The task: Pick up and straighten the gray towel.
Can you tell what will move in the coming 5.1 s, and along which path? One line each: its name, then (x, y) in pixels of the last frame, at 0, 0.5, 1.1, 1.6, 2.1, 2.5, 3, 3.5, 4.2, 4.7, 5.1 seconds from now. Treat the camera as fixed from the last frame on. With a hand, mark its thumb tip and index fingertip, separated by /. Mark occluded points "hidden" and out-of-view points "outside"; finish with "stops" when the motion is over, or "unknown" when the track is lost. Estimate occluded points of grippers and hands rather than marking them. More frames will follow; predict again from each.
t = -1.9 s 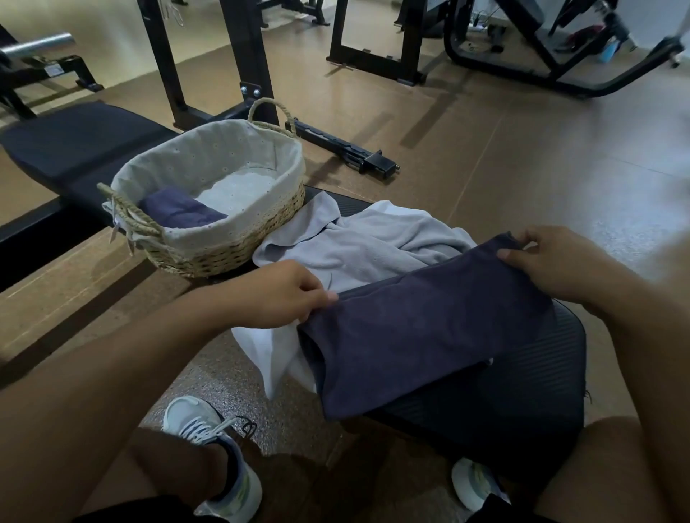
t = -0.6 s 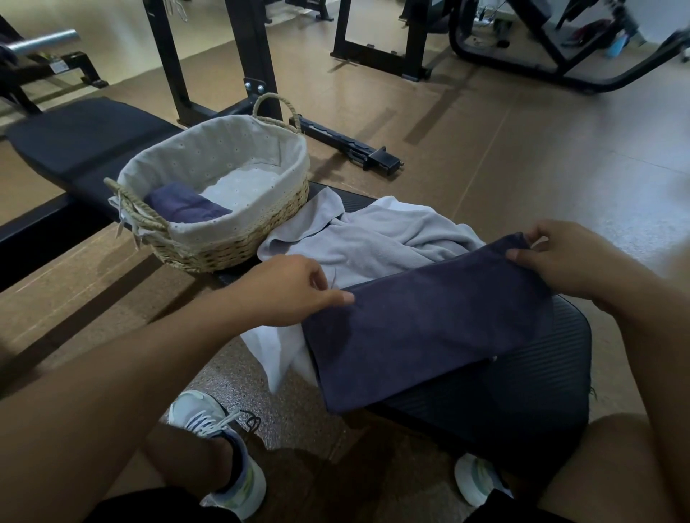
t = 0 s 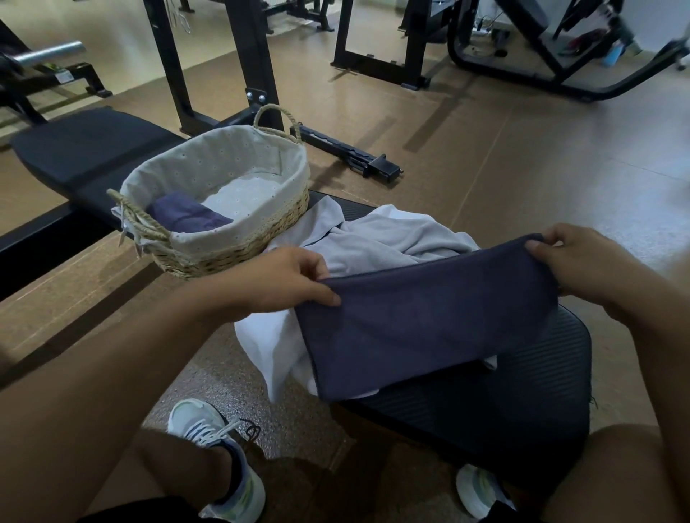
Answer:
purple towel: (429, 318) (415, 273) (396, 334) (394, 334) (398, 333) (399, 333) (386, 329) (379, 344) (375, 354) (371, 355) (365, 334)
left hand: (343, 305)/(322, 293) (317, 221)/(310, 222) (322, 290)/(311, 273) (308, 293)/(328, 273) (313, 297)/(308, 285) (317, 300)/(300, 282) (360, 284)/(361, 245) (375, 276)/(371, 255) (364, 278)/(369, 262) (361, 289)/(373, 265) (370, 282)/(361, 242)
right hand: (526, 242)/(527, 263) (522, 202)/(512, 219) (490, 289)/(496, 285) (481, 293)/(485, 283) (502, 287)/(504, 283) (510, 290)/(510, 284) (416, 277)/(418, 251) (375, 296)/(388, 261) (368, 309)/(377, 268) (362, 308)/(377, 268) (379, 304)/(383, 264)

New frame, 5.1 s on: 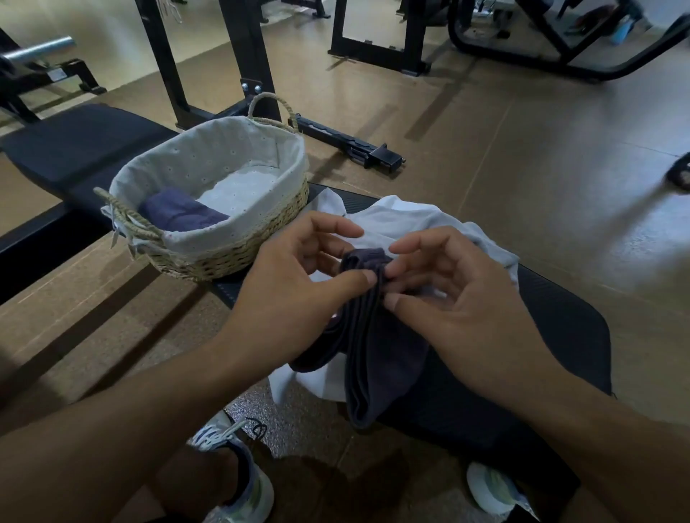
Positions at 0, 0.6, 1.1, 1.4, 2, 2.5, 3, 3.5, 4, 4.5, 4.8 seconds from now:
purple towel: (372, 336) (375, 326) (374, 326) (373, 329) (370, 327) (366, 313) (380, 305) (392, 319) (410, 317) (407, 303) (413, 309)
left hand: (376, 280)/(365, 237) (380, 263)/(369, 235) (380, 263)/(362, 234) (383, 265)/(371, 239) (390, 304)/(387, 236) (349, 289)/(360, 231) (350, 274)/(343, 258) (378, 278)/(360, 246) (385, 338)/(391, 250) (369, 261)/(361, 253) (370, 248)/(384, 245)
right hand: (386, 304)/(389, 260) (385, 282)/(400, 262) (386, 281)/(397, 267) (387, 280)/(397, 263) (409, 329)/(409, 253) (434, 331)/(433, 312) (442, 279)/(437, 224) (416, 277)/(430, 262) (414, 283)/(407, 243) (443, 295)/(459, 275) (445, 294)/(465, 282)

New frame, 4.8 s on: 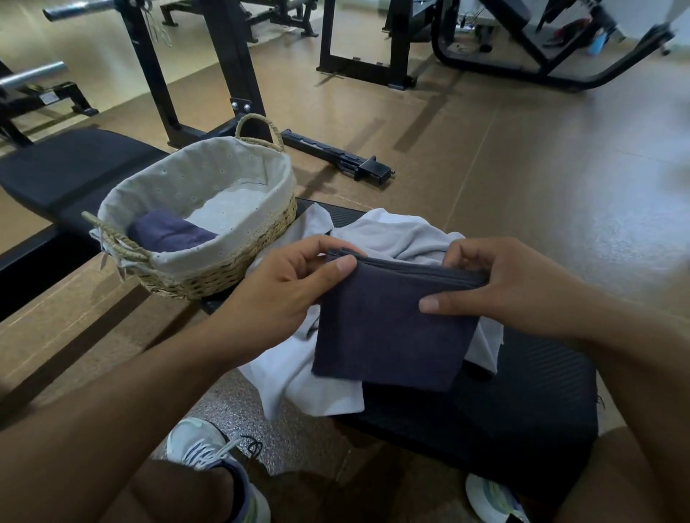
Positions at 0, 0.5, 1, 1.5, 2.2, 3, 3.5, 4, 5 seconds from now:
purple towel: (394, 322) (394, 269) (378, 309) (374, 286) (375, 279) (366, 280) (371, 274) (374, 265) (375, 310)
left hand: (350, 264)/(365, 260) (352, 251)/(346, 242) (343, 255)/(350, 254) (334, 289)/(341, 244) (361, 317)/(360, 224) (353, 301)/(353, 246) (335, 280)/(343, 257) (359, 305)/(351, 222) (355, 331)/(355, 273)
right hand: (423, 307)/(444, 294) (407, 264)/(454, 244) (417, 305)/(412, 271) (399, 263)/(403, 237) (410, 255)/(392, 240) (393, 296)/(379, 246) (387, 298)/(382, 242) (395, 275)/(392, 242) (401, 303)/(412, 292)

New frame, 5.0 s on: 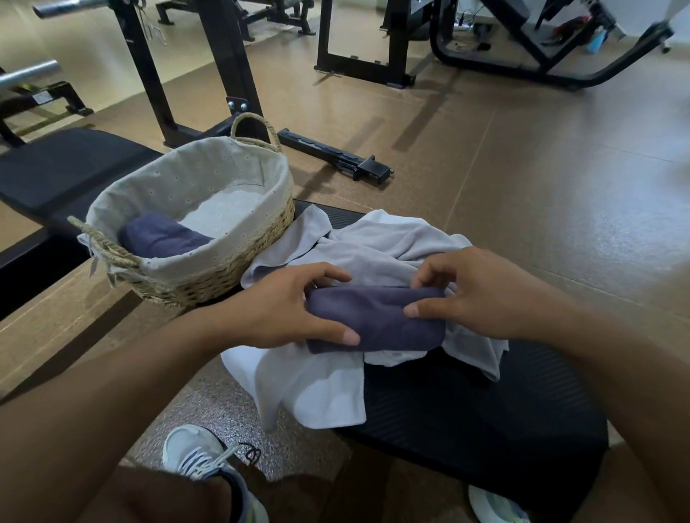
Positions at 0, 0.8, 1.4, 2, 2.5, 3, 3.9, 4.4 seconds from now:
purple towel: (376, 318) (375, 292) (367, 265) (371, 301) (322, 276) (191, 179) (198, 216) (205, 211)
left hand: (356, 342)/(355, 279) (360, 305)/(348, 259) (342, 253)/(372, 281) (378, 277)/(368, 267) (297, 227)/(300, 226) (200, 264)/(183, 248) (199, 256)/(189, 248) (288, 261)/(250, 201)
right hand: (404, 310)/(415, 299) (395, 303)/(395, 269) (402, 253)/(398, 244) (372, 270)/(359, 235) (326, 250)/(311, 225) (182, 145)/(176, 145) (215, 234)/(206, 213) (289, 176)/(269, 174)

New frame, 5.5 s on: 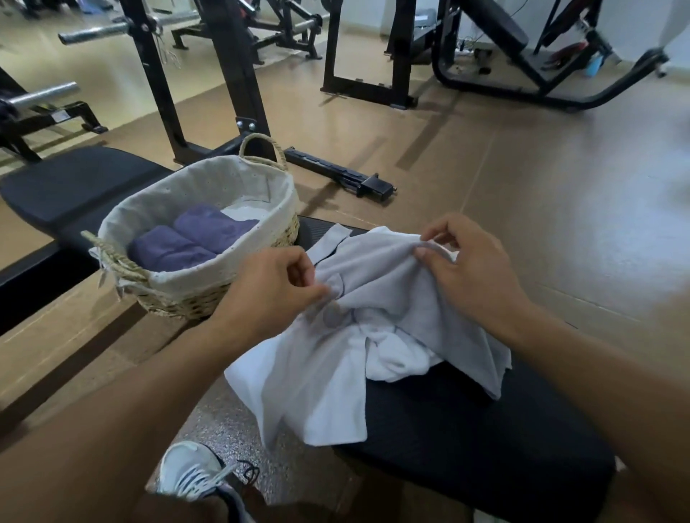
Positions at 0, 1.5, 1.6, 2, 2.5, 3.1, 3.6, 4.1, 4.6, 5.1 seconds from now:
gray towel: (394, 286) (434, 303) (433, 304) (414, 306) (398, 344) (396, 374) (398, 377) (407, 377) (411, 382) (414, 379)
left hand: (330, 292)/(306, 291) (361, 276)/(362, 264) (357, 268)/(361, 272) (353, 263)/(336, 285) (365, 276)/(367, 279) (372, 284)/(360, 289) (363, 287)/(383, 272) (360, 283)/(384, 258) (373, 292)/(382, 254) (368, 290)/(378, 280)
right hand: (418, 247)/(422, 243) (415, 250)/(430, 192) (421, 259)/(429, 209) (449, 380)/(417, 358) (410, 263)/(421, 258) (410, 318)/(370, 297) (373, 291)/(363, 288) (379, 286)/(377, 283) (378, 286)/(381, 268) (380, 297)/(388, 296)

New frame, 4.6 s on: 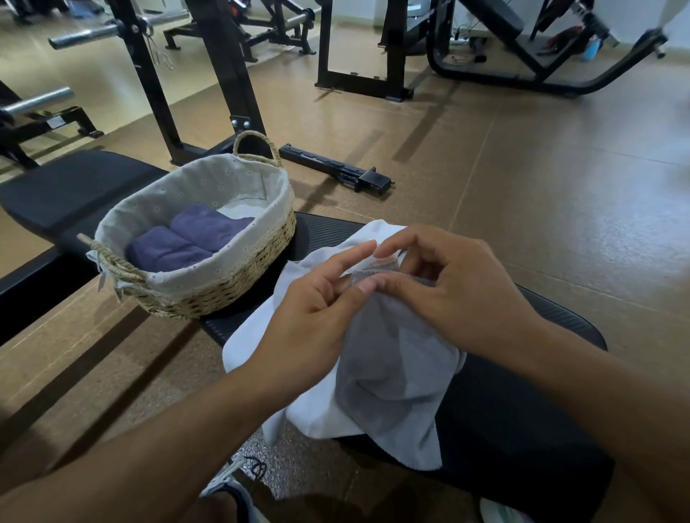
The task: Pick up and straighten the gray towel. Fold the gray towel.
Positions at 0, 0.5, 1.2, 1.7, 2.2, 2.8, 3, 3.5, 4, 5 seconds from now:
gray towel: (394, 367) (391, 363) (390, 346) (366, 314) (358, 318) (355, 317) (358, 312) (364, 257) (450, 289) (392, 317)
left hand: (368, 284)/(376, 246) (363, 282)/(373, 272) (355, 264)/(358, 273) (280, 215)/(288, 227) (267, 225)/(286, 239) (267, 223)/(283, 240) (268, 212)/(281, 241) (224, 134)/(265, 144) (171, 50)/(241, 108) (305, 262)/(260, 269)
right hand: (372, 278)/(375, 260) (375, 289)/(384, 288) (384, 303)/(408, 294) (431, 288)/(450, 274) (458, 263)/(448, 268) (465, 277)/(487, 268) (465, 249)/(484, 242) (593, 127)/(576, 141) outside (605, 191)/(602, 223)

